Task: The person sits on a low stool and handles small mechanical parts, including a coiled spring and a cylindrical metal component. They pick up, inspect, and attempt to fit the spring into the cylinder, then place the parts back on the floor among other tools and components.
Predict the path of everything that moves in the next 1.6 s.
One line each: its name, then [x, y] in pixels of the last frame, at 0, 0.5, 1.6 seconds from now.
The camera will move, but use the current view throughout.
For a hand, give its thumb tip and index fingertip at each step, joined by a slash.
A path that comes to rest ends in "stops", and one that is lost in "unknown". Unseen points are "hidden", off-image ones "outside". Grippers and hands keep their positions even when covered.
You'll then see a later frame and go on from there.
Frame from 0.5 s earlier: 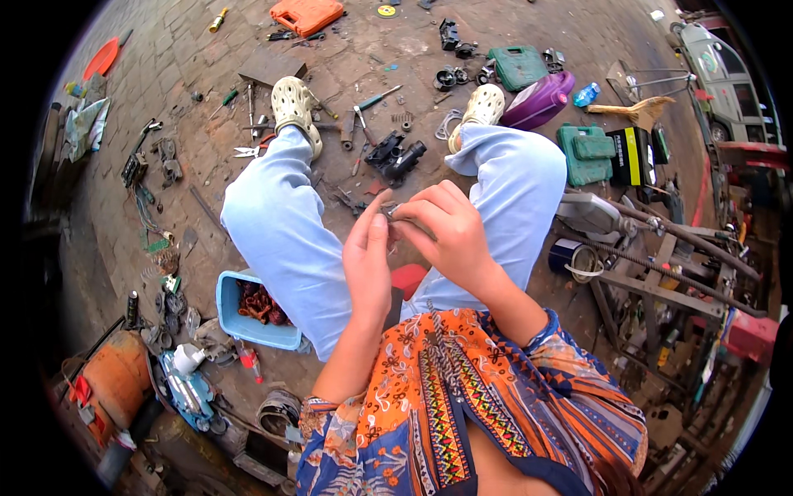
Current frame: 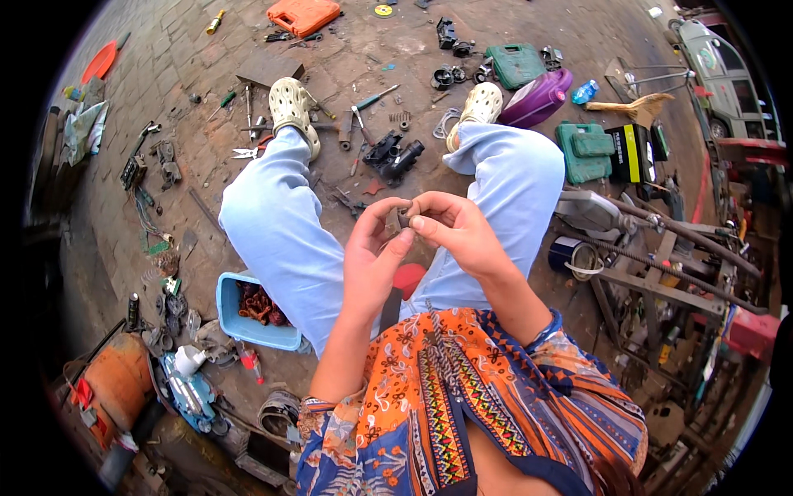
small cylindrical metal component: [405, 216] [422, 216] [395, 212]
small coiled metal spring: hidden [404, 236] [385, 234]
left hand: [408, 226]/[403, 201] [389, 225]/[394, 216] [372, 208]/[392, 208]
right hand: [417, 222]/[408, 218] [437, 212]/[415, 215] [404, 243]/[403, 231]

